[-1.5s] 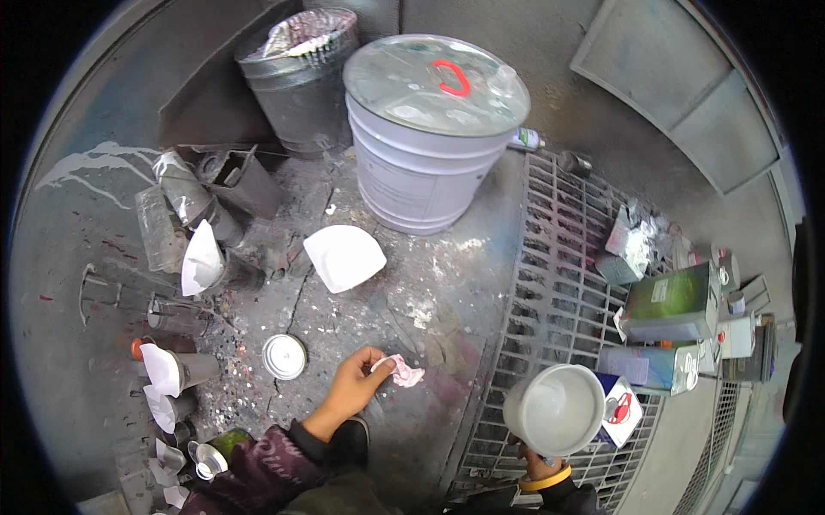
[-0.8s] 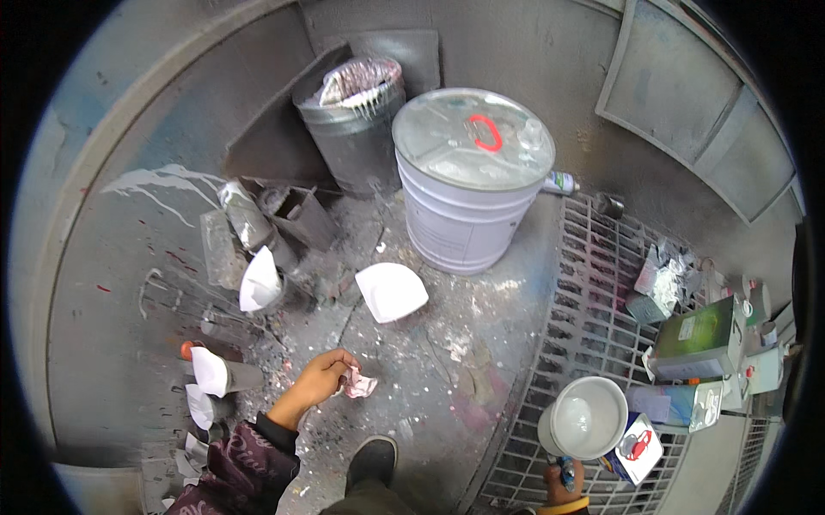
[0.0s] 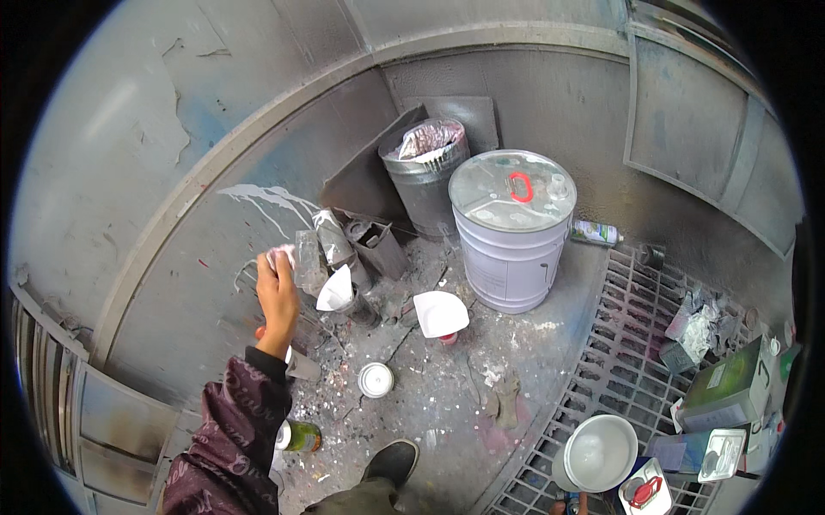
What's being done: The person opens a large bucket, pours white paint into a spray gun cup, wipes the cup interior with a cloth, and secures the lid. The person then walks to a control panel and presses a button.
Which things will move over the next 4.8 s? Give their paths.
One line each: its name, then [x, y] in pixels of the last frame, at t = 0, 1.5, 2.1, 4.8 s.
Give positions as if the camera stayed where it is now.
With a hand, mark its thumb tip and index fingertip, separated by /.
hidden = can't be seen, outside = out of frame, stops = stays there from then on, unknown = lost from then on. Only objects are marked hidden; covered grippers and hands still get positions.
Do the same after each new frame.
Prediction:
crumpled pink-stained cloth: [281, 256] hidden hidden [342, 296]
left hand: [280, 260]/[286, 265] outside outside [206, 513]/outside
right hand: [548, 505]/[563, 488] [448, 446]/[479, 432] [442, 451]/[471, 443] [565, 498]/outside

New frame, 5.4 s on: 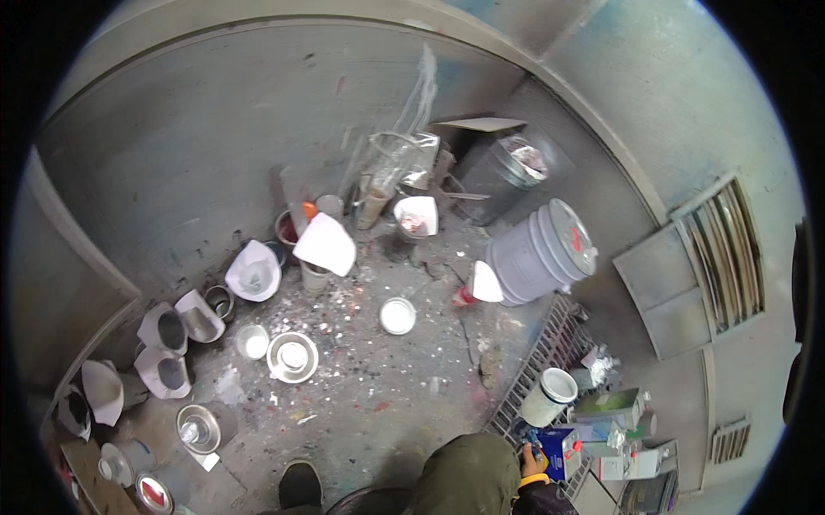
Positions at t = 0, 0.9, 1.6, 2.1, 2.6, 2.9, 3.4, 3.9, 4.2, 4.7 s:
blue spray gun with white cup: [543, 408] hidden hidden hidden [513, 394] [492, 417] [528, 418] [544, 439] [548, 456] [540, 456]
white wiping cloth: hidden hidden hidden hidden [349, 377] [557, 364] [570, 395] [551, 407] [546, 417] [529, 417]
left hand: [86, 485]/[89, 485] [116, 509]/[110, 501] unknown
right hand: [527, 442]/[525, 448] [435, 387]/[442, 386] [435, 387]/[443, 385] [446, 393]/[453, 390] [504, 432]/[509, 426] [503, 447]/[509, 429] [532, 439]/[544, 418] [551, 457]/[569, 442] [554, 474]/[574, 461] [550, 475]/[568, 461]

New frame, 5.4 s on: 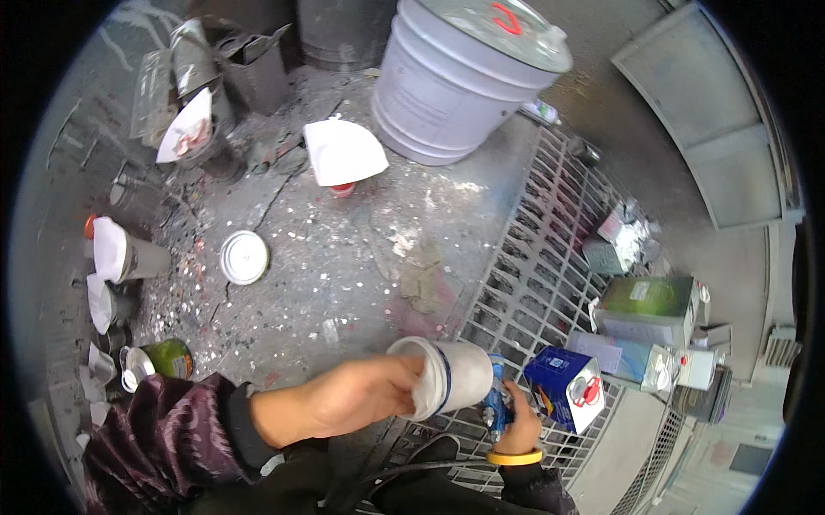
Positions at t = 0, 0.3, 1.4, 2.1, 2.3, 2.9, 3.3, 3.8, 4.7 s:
blue spray gun with white cup: [464, 380] [451, 374] [421, 406] [416, 372] [429, 371] [384, 423] [401, 449] [409, 389] [396, 386]
white wiping cloth: [424, 375] [403, 371] [394, 446] [386, 379] [416, 402] [362, 411] [370, 478] [392, 436] [397, 403]
dark air hose: [425, 469] [413, 471] [389, 486] hidden hidden hidden hidden hidden hidden
left hand: [423, 385]/[455, 383] [404, 347]/[420, 355] [390, 449]/[382, 426] [380, 357]/[378, 386] [413, 419]/[399, 411] [336, 393]/[374, 393] [338, 454]/[360, 442] [382, 443]/[367, 443] [355, 412]/[388, 391]
right hand: [499, 412]/[508, 381] [470, 411]/[497, 381] [442, 437]/[453, 400] [458, 409]/[479, 372] [463, 406]/[485, 373] [427, 446]/[425, 408] [440, 463]/[425, 426] [453, 412]/[477, 379] [456, 415]/[471, 377]

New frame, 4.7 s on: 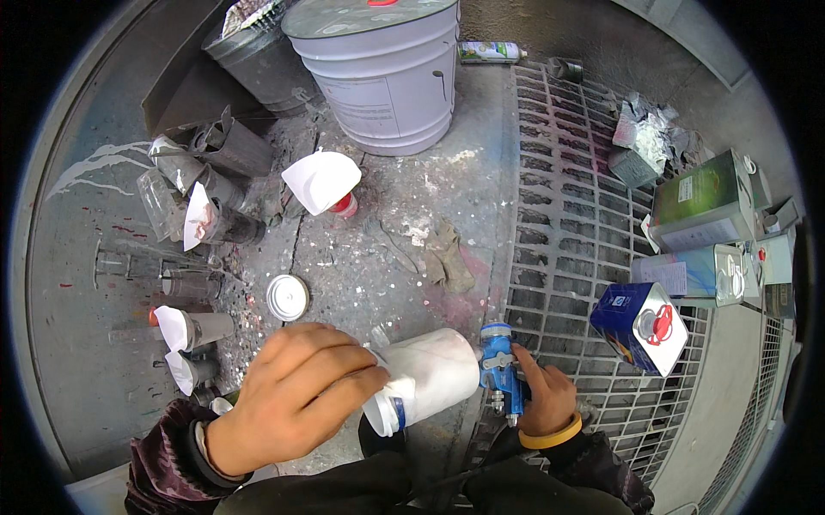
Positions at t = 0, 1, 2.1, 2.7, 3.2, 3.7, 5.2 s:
blue spray gun with white cup: [449, 372] [438, 387] [482, 354] [505, 334] [507, 352] [483, 352] [483, 377]
white wiping cloth: [398, 386] hidden [372, 400] hidden hidden hidden hidden
left hand: [362, 401]/[382, 376] [381, 421]/[385, 418] [387, 372]/[387, 374] [458, 438]/[460, 369] [488, 417]/[500, 376] [444, 402]/[459, 378] [391, 390]/[426, 366]
right hand: [521, 388]/[520, 344] [512, 394]/[506, 352] [525, 366]/[542, 331] [522, 366]/[543, 330] [522, 376]/[539, 337] [516, 376]/[527, 339] [507, 400]/[511, 361]

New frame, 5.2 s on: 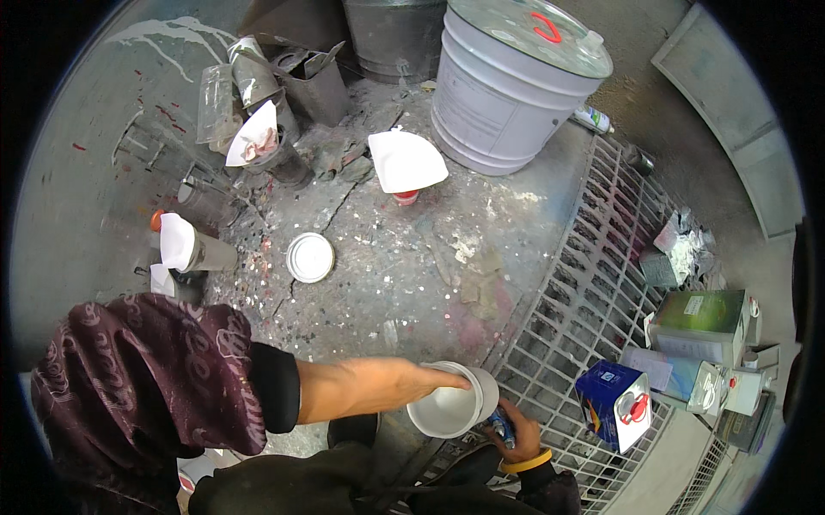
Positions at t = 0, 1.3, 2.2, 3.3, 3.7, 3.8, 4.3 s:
blue spray gun with white cup: [469, 402] [555, 410] [745, 288] outside [365, 8] [366, 3] [502, 10]
dark air hose: hidden hidden [562, 418] [582, 357] [615, 354] [625, 353] [651, 350]
left hand: [396, 389]/[437, 377] [290, 263]/[276, 243] [424, 399]/[430, 372] [430, 419]/[445, 406] [466, 431]/[490, 415] [477, 447]/[502, 424] [453, 464]/[458, 455]
right hand: [484, 429]/[500, 395] [535, 418]/[550, 395] [724, 303]/[700, 315] [432, 3]/[508, 13] outside outside [539, 62]/[575, 86]

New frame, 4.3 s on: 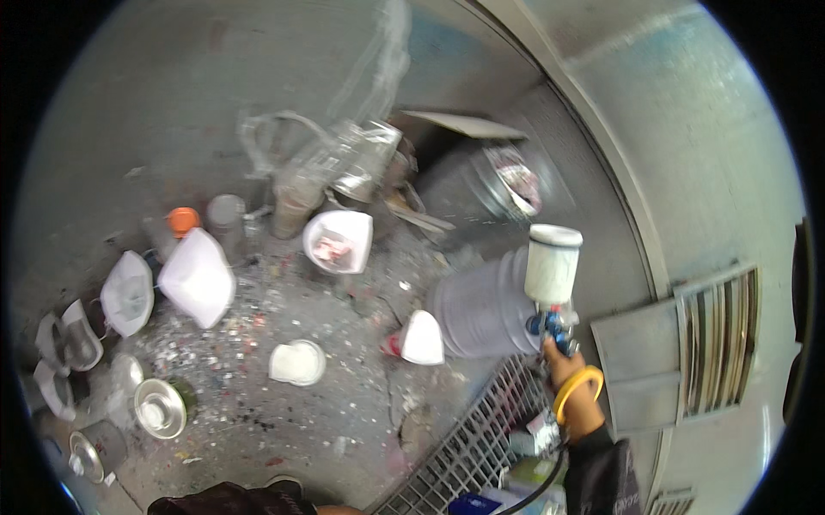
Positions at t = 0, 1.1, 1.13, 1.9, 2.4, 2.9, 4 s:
blue spray gun with white cup: [550, 290] [576, 497] [576, 498] [571, 463] [566, 458] [489, 452] outside
dark air hose: [539, 489] outside outside [469, 496] [462, 492] hidden hidden
left hand: outside outside/[487, 510] outside/[487, 511] [481, 500]/[472, 494] [465, 495]/[455, 489] [389, 435]/[395, 406] outside/[334, 508]
right hand: [547, 340]/[550, 354] [552, 498]/[533, 496] [551, 498]/[532, 496] [532, 466]/[531, 455] [520, 464]/[530, 447] [447, 480]/[451, 468] [378, 513]/[361, 501]

